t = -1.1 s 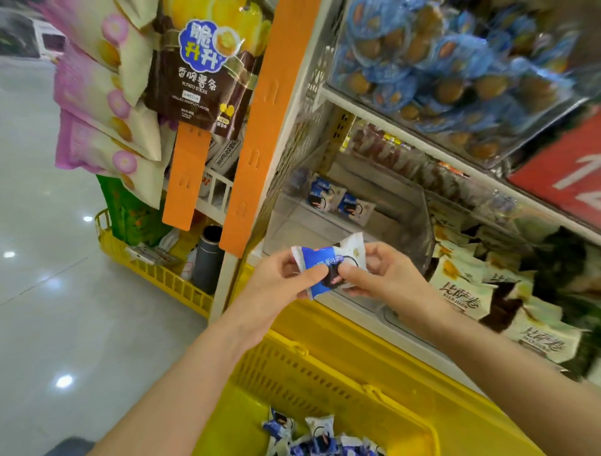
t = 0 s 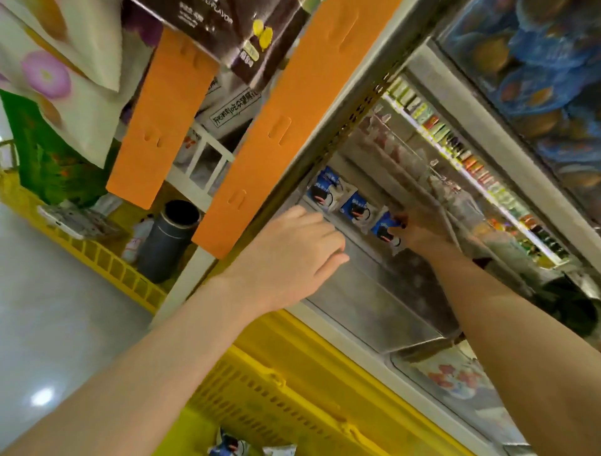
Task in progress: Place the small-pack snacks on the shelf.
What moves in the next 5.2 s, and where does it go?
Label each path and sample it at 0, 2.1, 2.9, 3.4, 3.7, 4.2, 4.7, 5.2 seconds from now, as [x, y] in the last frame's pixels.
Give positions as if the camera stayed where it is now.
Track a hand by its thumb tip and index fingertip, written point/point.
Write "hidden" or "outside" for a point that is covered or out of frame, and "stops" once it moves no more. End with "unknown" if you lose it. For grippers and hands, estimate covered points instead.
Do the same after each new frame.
small blue-white cookie packet: hidden hidden outside outside outside outside [385, 404] [390, 220]
small blue-white cookie packet: hidden hidden outside outside outside outside [343, 423] [283, 277]
left hand: [351, 251]/[336, 254] outside/[259, 436] outside outside outside outside [348, 375]/[343, 348] [297, 268]/[269, 221]
right hand: [388, 227]/[391, 220] outside outside outside outside outside outside/[400, 426] [394, 238]/[384, 235]

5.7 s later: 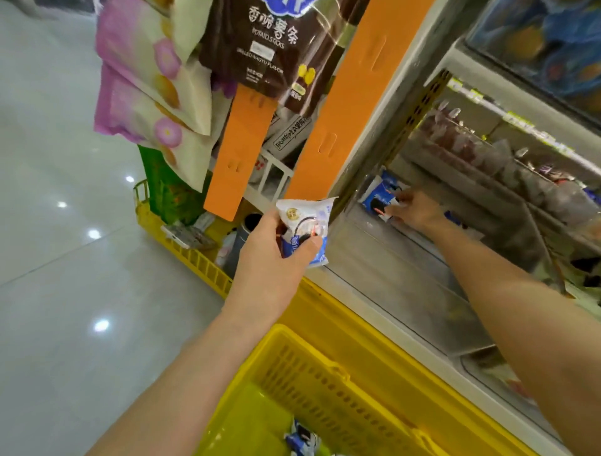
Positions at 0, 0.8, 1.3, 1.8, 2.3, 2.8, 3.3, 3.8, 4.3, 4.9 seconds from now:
small blue-white cookie packet: [382, 197] [401, 200] [401, 200] [401, 200] hidden hidden hidden hidden hidden hidden
small blue-white cookie packet: [304, 231] [354, 252] [404, 337] [452, 241] [388, 207] [379, 200] [381, 206] stops
left hand: [317, 235]/[306, 206] [357, 264]/[355, 232] [391, 311]/[373, 281] [415, 244]/[420, 214] [393, 239]/[387, 246] [394, 239]/[391, 246] [390, 275]/[407, 248] outside/[357, 449] outside outside
right hand: [385, 206]/[394, 198] [418, 193]/[409, 181] [429, 371]/[415, 329] [453, 239]/[448, 230] [388, 212]/[401, 204] [377, 205]/[391, 194] [444, 315]/[437, 278] outside outside outside

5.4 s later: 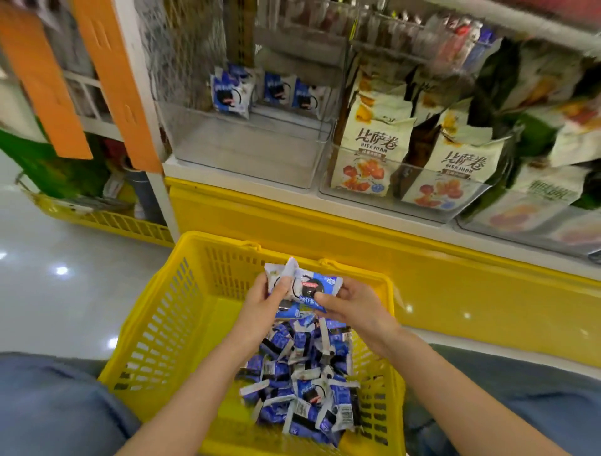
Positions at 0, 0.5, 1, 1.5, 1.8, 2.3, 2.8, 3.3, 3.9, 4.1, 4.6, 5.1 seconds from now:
small blue-white cookie packet: [315, 287] [298, 221] [260, 71] [227, 104] [227, 101] [213, 91] [213, 91] [213, 91] hidden hidden hidden hidden
small blue-white cookie packet: [283, 290] [262, 253] [189, 174] [152, 155] [161, 154] [188, 159] [202, 167] [256, 75] [225, 96] [222, 95] [226, 107] [226, 107]
left hand: [287, 275]/[290, 270] [278, 241]/[267, 231] [192, 160]/[182, 152] [145, 139]/[134, 141] [156, 138]/[140, 134] [189, 168]/[177, 137] [185, 166]/[174, 130] [189, 96]/[181, 63] [206, 114]/[212, 118] [204, 116]/[212, 119] [205, 113]/[211, 112] [231, 162]/[238, 147]
right hand: [311, 295]/[313, 285] [293, 217]/[286, 220] [243, 61]/[260, 53] [223, 105]/[230, 90] [221, 101]/[229, 82] [189, 97]/[185, 86] [200, 154]/[197, 142] [249, 71]/[259, 57] [221, 108]/[228, 92] [220, 109]/[228, 94] [224, 78]/[229, 73] [293, 184]/[289, 156]

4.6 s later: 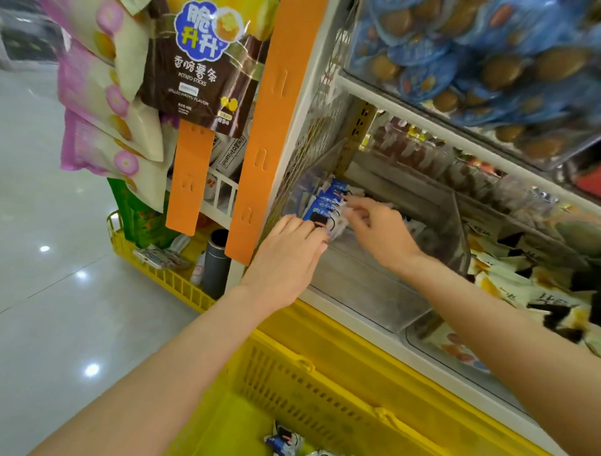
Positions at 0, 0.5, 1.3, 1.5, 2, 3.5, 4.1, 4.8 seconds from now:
small blue-white cookie packet: hidden hidden hidden hidden outside [385, 215] [367, 213] [367, 215]
small blue-white cookie packet: hidden hidden outside outside outside [289, 276] [282, 258] [286, 294]
left hand: [324, 241]/[324, 236] [346, 308]/[352, 289] outside outside outside [304, 273]/[290, 248] [291, 257]/[279, 238] [281, 274]/[295, 270]
right hand: [345, 208]/[346, 200] [400, 345]/[400, 310] outside outside outside [381, 215]/[395, 204] [367, 218]/[377, 205] [326, 256]/[318, 274]

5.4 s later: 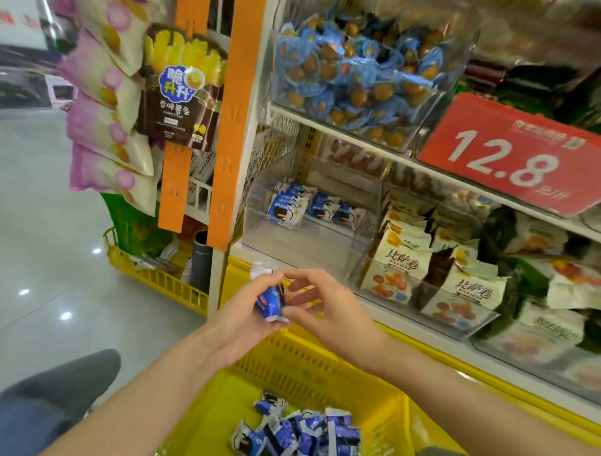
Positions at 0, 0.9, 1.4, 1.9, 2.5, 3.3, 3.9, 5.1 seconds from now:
small blue-white cookie packet: [269, 293] [284, 257] [331, 208] [321, 209] stops
small blue-white cookie packet: hidden hidden hidden hidden hidden hidden [336, 441] [319, 326]
small blue-white cookie packet: hidden hidden hidden hidden hidden hidden [283, 442] [300, 341]
left hand: [285, 277]/[304, 279] [281, 260]/[285, 231] [284, 213]/[283, 219] [276, 215]/[277, 222] [280, 217]/[283, 217] [277, 411]/[278, 402] [282, 451]/[274, 429] [329, 340]/[304, 330]
right hand: [279, 308]/[277, 271] [273, 267]/[278, 232] [327, 207]/[338, 196] [321, 214]/[330, 205] [305, 226]/[306, 217] [340, 437]/[348, 415] [331, 434]/[339, 422] [320, 331]/[333, 315]

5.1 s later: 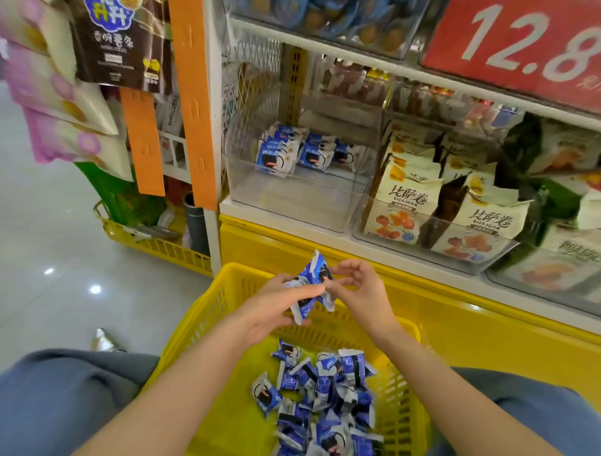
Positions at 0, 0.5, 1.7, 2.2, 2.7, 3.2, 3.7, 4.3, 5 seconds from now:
small blue-white cookie packet: [321, 276] [305, 240] [309, 157] stops
small blue-white cookie packet: [301, 294] [279, 254] [236, 173] [264, 195] [259, 197] [275, 211] [289, 196] [342, 141] [346, 160]
left hand: [331, 290]/[306, 282] [293, 224]/[287, 233] [231, 166]/[237, 170] [253, 193]/[255, 181] [256, 192]/[272, 192] [266, 188]/[269, 182] [291, 191]/[282, 168] [279, 162]/[278, 161] [273, 164]/[272, 169]
right hand: [322, 281]/[335, 264] [296, 249]/[306, 226] [313, 160]/[315, 146] [266, 159]/[266, 176] [278, 235]/[270, 229] [272, 190]/[274, 165] [291, 213]/[288, 171] [339, 142]/[347, 134] [341, 160]/[347, 147]

